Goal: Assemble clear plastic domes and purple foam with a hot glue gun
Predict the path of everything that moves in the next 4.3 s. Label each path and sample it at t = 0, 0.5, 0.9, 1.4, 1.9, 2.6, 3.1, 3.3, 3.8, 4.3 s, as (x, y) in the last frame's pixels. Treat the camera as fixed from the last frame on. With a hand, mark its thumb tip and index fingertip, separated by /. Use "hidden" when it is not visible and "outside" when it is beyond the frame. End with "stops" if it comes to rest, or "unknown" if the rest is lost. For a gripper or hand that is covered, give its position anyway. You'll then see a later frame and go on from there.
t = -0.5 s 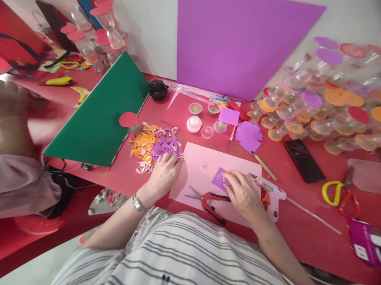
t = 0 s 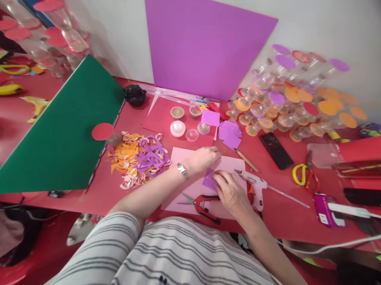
purple foam square with clear dome: (210, 181) (210, 186) (211, 182) (209, 182) (205, 174) (207, 170) (205, 174) (205, 175) (204, 174) (206, 170)
left hand: (213, 158)/(214, 162) (216, 160)/(215, 162) (162, 158)/(162, 161) (155, 161)/(160, 162) (190, 172)/(187, 166) (208, 173)/(210, 163) (207, 169)/(210, 161) (207, 170)/(210, 160) (207, 172)/(210, 159) (206, 173)/(210, 156)
right hand: (219, 183)/(209, 176) (217, 183)/(209, 177) (217, 184)/(209, 178) (215, 183)/(210, 177) (210, 171)/(205, 164) (208, 172)/(206, 164) (211, 171)/(207, 167) (213, 172)/(207, 168) (211, 175)/(205, 170) (223, 173)/(218, 170)

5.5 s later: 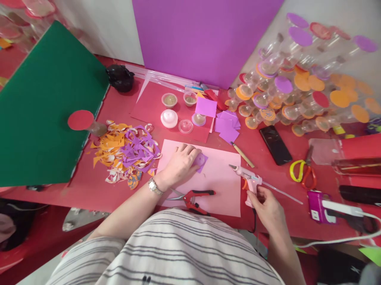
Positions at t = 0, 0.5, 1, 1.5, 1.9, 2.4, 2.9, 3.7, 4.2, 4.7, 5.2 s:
pink hot glue gun: (250, 179) (254, 178) (270, 171) (274, 170) (276, 167) (261, 157) (258, 153) (271, 155) (287, 168) (297, 168) (290, 164)
left hand: (197, 163)/(200, 154) (198, 163)/(201, 149) (196, 164)/(201, 149) (189, 173)/(198, 141) (192, 172)/(201, 138) (187, 173)/(199, 140) (189, 172)/(198, 139) (191, 169)/(200, 139) (208, 165)/(213, 159) (254, 176)/(249, 178) (262, 179)/(258, 182)
right hand: (248, 190)/(253, 192) (252, 188)/(256, 188) (264, 184)/(270, 181) (264, 182)/(269, 180) (267, 179)/(271, 177) (258, 164)/(256, 163) (254, 160)/(253, 159) (267, 165)/(265, 163) (275, 175)/(282, 177) (284, 175)/(292, 178) (279, 172)/(287, 176)

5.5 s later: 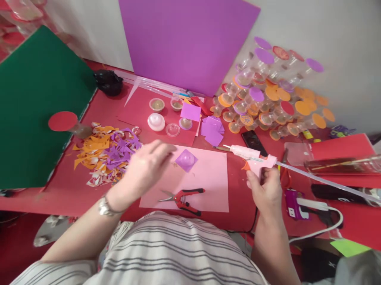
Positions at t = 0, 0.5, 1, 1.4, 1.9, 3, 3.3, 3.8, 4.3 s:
pink hot glue gun: (254, 159) (218, 165) (224, 167) (217, 172) (215, 172) (214, 167) (209, 169) (207, 170) (206, 172)
small orange foam scrap: hidden hidden hidden hidden hidden (117, 123) (174, 155) (183, 160) (185, 163)
left hand: (168, 152)/(173, 152) (109, 151)/(117, 148) (100, 151)/(105, 142) (130, 162)/(144, 157) (100, 131)/(109, 132) (114, 129)/(120, 127) (171, 159)/(172, 158) (184, 160)/(182, 162) (185, 161)/(185, 163)
right hand: (246, 170)/(257, 167) (213, 175)/(221, 168) (217, 179)/(226, 174) (215, 181)/(221, 180) (214, 183)/(219, 181) (209, 182)/(215, 176) (205, 181)/(211, 177) (201, 182)/(207, 185) (198, 182)/(205, 183)

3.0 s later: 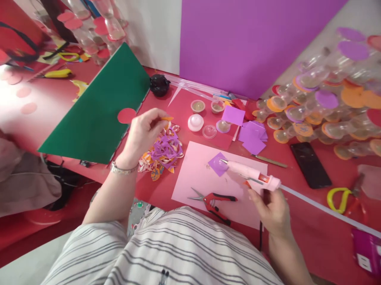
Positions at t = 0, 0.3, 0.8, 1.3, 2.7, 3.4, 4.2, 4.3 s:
pink hot glue gun: (255, 175) (248, 177) (246, 177) (244, 178) (244, 178) (246, 177) (238, 182) (238, 182)
small orange foam scrap: (167, 119) (214, 155) (222, 161) (224, 165) hidden (219, 158) (219, 162) (219, 162)
left hand: (165, 124)/(169, 123) (211, 158)/(212, 157) (224, 162)/(221, 163) (224, 164)/(224, 165) (228, 169)/(230, 174) (214, 157)/(216, 160) (215, 161)/(219, 163) (215, 162)/(219, 163)
right hand: (247, 191)/(253, 186) (243, 188)/(248, 185) (239, 188)/(244, 193) (236, 187)/(242, 191) (234, 185)/(239, 187) (238, 186)/(245, 192) (233, 189)/(238, 183) (232, 189)/(238, 184)

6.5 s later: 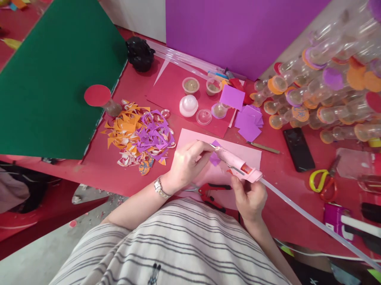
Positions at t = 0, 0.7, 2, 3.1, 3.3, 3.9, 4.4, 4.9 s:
pink hot glue gun: (239, 165) (235, 171) (240, 172) (237, 183) (236, 184) (234, 185) stops
small orange foam scrap: (216, 149) (216, 155) (218, 158) (215, 168) (216, 169) (213, 164) stops
left hand: (209, 150)/(212, 154) (211, 153)/(215, 156) (219, 158)/(222, 155) (209, 165)/(215, 167) (208, 165)/(215, 167) (206, 159)/(210, 164) (209, 163)/(213, 168) (210, 165)/(215, 169)
right hand: (232, 176)/(237, 182) (228, 179)/(233, 176) (233, 181)/(238, 182) (237, 189)/(237, 182) (237, 190)/(237, 183) (236, 190)/(235, 185) (235, 190)/(233, 184) (231, 188)/(231, 183)

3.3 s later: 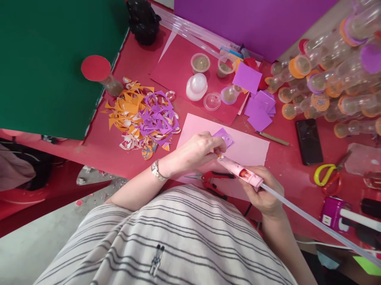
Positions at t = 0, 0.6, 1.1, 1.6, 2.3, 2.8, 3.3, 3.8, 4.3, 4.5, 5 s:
pink hot glue gun: (241, 172) (239, 173) (237, 173) (236, 173) (246, 164) (239, 164) (235, 165) (236, 162) (231, 165) (232, 165) (232, 169)
small orange foam scrap: (221, 156) (218, 151) (218, 152) (217, 151) (157, 114) (119, 105) hidden hidden hidden hidden hidden
curved orange foam strip: hidden hidden hidden hidden hidden hidden (120, 107) (134, 86) (207, 127) (208, 128) (210, 133)
left hand: (213, 152)/(221, 154) (212, 146)/(215, 151) (215, 150)/(218, 155) (215, 151)/(221, 156) (147, 116)/(153, 117) (115, 114)/(121, 110) (119, 113)/(120, 111) (143, 102)/(147, 104) (214, 145)/(217, 146) (216, 145)/(217, 144) (222, 152)/(225, 153)
right hand: (241, 178)/(243, 171) (240, 178)/(240, 173) (239, 177)/(239, 171) (236, 176)/(237, 170) (241, 171)/(248, 164) (235, 170)/(242, 165) (233, 171)/(239, 165) (233, 171)/(238, 162) (230, 170)/(233, 162) (231, 169)/(235, 161) (232, 172)/(234, 164)

